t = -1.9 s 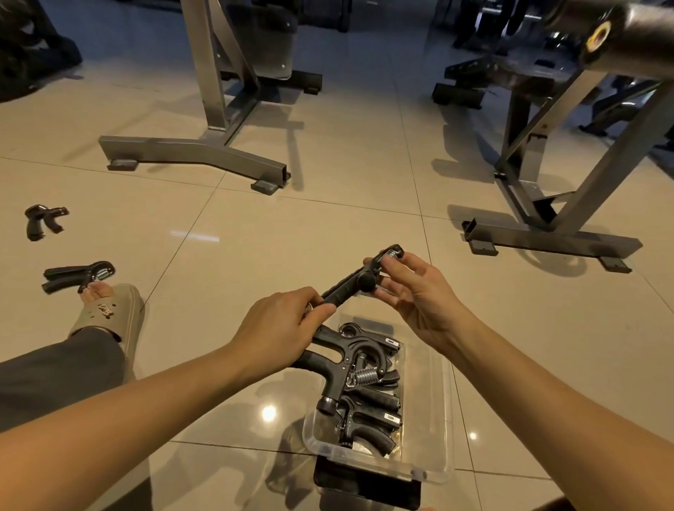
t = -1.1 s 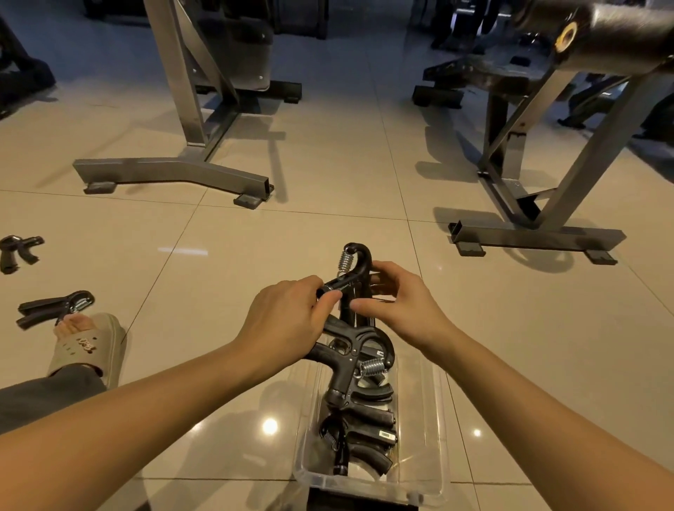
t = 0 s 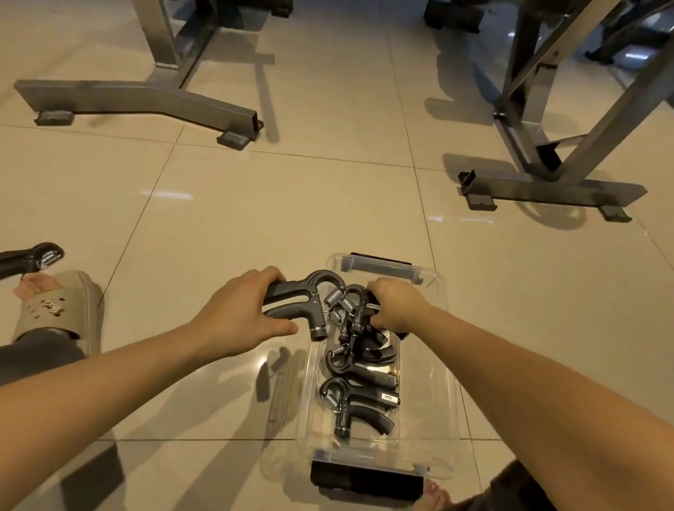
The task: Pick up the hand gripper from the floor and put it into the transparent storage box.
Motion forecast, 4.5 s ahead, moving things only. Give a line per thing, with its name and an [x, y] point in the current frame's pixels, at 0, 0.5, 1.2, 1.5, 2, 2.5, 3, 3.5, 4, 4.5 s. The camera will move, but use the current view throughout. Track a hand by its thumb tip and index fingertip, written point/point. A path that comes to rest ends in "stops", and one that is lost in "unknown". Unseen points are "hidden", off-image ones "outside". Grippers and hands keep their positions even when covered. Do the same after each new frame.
black hand gripper: [307, 300] [299, 303] [316, 280] [330, 322] [355, 302] [363, 316] [352, 358] [350, 353] [361, 362] [361, 362]
left hand: [299, 327]/[286, 294] [296, 327]/[282, 298] [329, 309]/[294, 279] [326, 280]/[310, 272] [314, 284]/[312, 296] [337, 353]/[322, 304] [313, 401]/[320, 310] [315, 400]/[320, 310] [309, 385]/[303, 304] outside
right hand: [371, 318]/[372, 299] [363, 322]/[359, 305] [331, 305]/[338, 307] [358, 299]/[354, 308] [360, 280]/[376, 252] [374, 340]/[378, 316] [364, 375]/[368, 349] [357, 370]/[363, 345] [348, 330]/[361, 301] [51, 325]/[99, 275]

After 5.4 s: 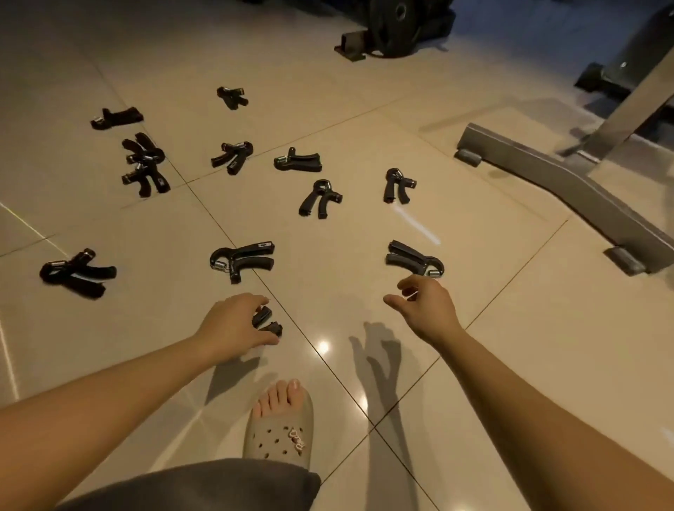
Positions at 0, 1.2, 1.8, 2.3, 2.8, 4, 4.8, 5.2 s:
black hand gripper: [416, 261] [418, 285] outside hidden outside outside outside outside
black hand gripper: [261, 320] [349, 302] [574, 372] outside hidden outside outside outside
left hand: [282, 337]/[267, 301] [364, 317]/[357, 292] [607, 421]/[605, 349] unknown
right hand: [386, 294]/[398, 286] [409, 290]/[429, 288] outside outside outside outside outside outside

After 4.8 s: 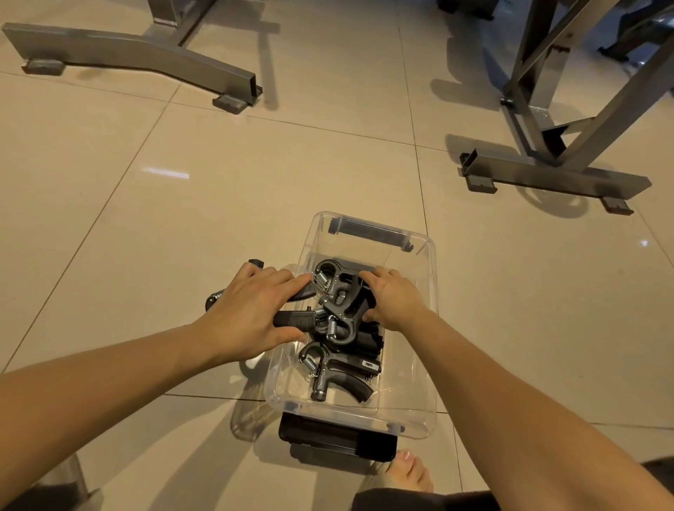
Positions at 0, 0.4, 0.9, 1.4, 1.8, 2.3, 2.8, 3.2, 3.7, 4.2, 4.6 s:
black hand gripper: [269, 302] [266, 302] [265, 304] [267, 305] [266, 305] [266, 306] [296, 310] [315, 311] [327, 247] [353, 231] [334, 278]
left hand: [311, 332]/[314, 271] [313, 332]/[313, 271] [312, 331]/[315, 269] [314, 331]/[315, 270] [313, 330]/[314, 267] [312, 329]/[314, 267] [326, 330]/[327, 282] [343, 332]/[344, 264] [285, 259]/[289, 222] [311, 194]/[310, 218] [307, 244]/[301, 260]
right hand: [364, 316]/[362, 271] [367, 324]/[360, 283] [356, 330]/[359, 291] [356, 353]/[366, 314] [358, 337]/[368, 307] [358, 339]/[367, 306] [347, 294]/[362, 280] [332, 312]/[335, 319] [389, 242]/[377, 252] [378, 215]/[391, 198] [349, 296]/[368, 264]

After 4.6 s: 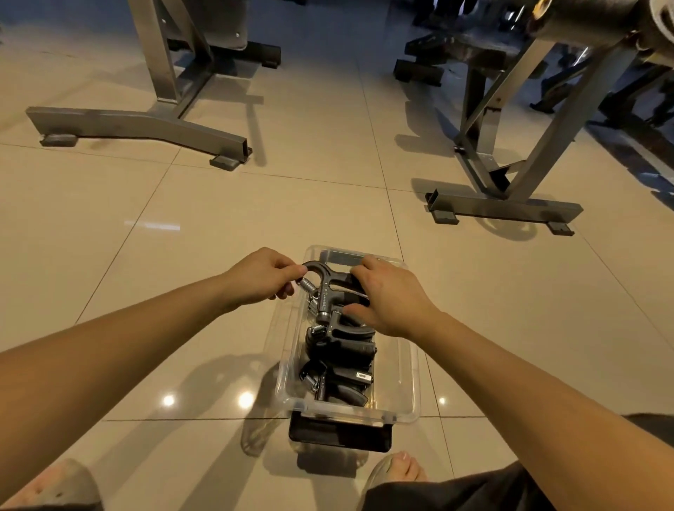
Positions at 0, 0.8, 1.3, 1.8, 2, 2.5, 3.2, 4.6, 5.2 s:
black hand gripper: [330, 289] [322, 377] [324, 379] [335, 381] stops
left hand: [306, 267]/[301, 282] [293, 373]/[301, 297] [292, 374]/[300, 299] [255, 354]/[272, 298] [178, 336]/[189, 288] outside outside outside outside
right hand: [341, 306]/[355, 281] [339, 392]/[346, 365] [350, 388]/[349, 368] [320, 311]/[325, 305] [254, 296]/[265, 285] outside outside outside outside

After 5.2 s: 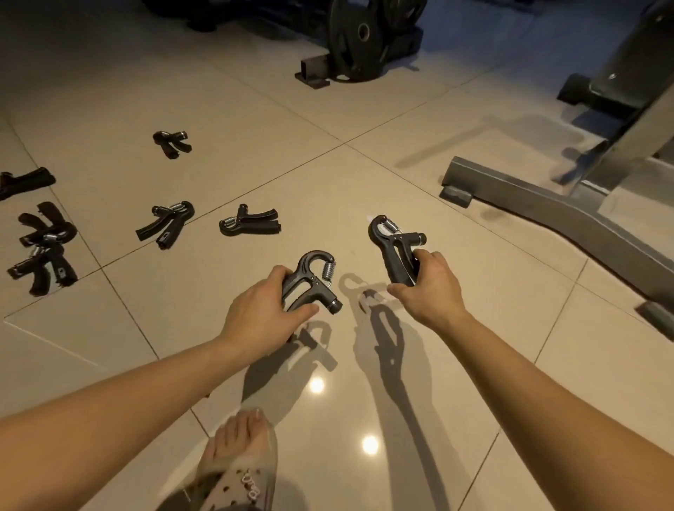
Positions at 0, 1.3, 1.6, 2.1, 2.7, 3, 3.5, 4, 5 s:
black hand gripper: [396, 249] hidden hidden hidden hidden hidden hidden outside outside

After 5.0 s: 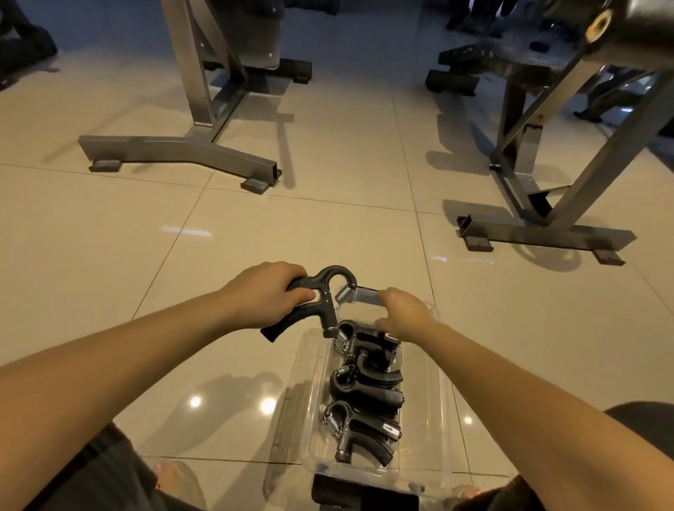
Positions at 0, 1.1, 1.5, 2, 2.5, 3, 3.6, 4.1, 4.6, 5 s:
black hand gripper: [317, 299] [401, 311] [389, 308] [351, 303] [361, 420] [350, 423] [351, 427] [332, 504] hidden hidden
left hand: [313, 288]/[302, 296] [350, 292]/[361, 259] [348, 285]/[338, 282] [328, 263]/[326, 286] [320, 423]/[327, 353] [316, 433]/[329, 344] [318, 434]/[330, 343] [201, 383]/[198, 322] outside unknown
right hand: [378, 320]/[380, 300] [397, 261]/[389, 257] [411, 233]/[391, 254] [369, 315]/[365, 259] [385, 426]/[392, 392] [363, 449]/[374, 413] [362, 421]/[374, 395] [253, 343]/[271, 320] outside outside

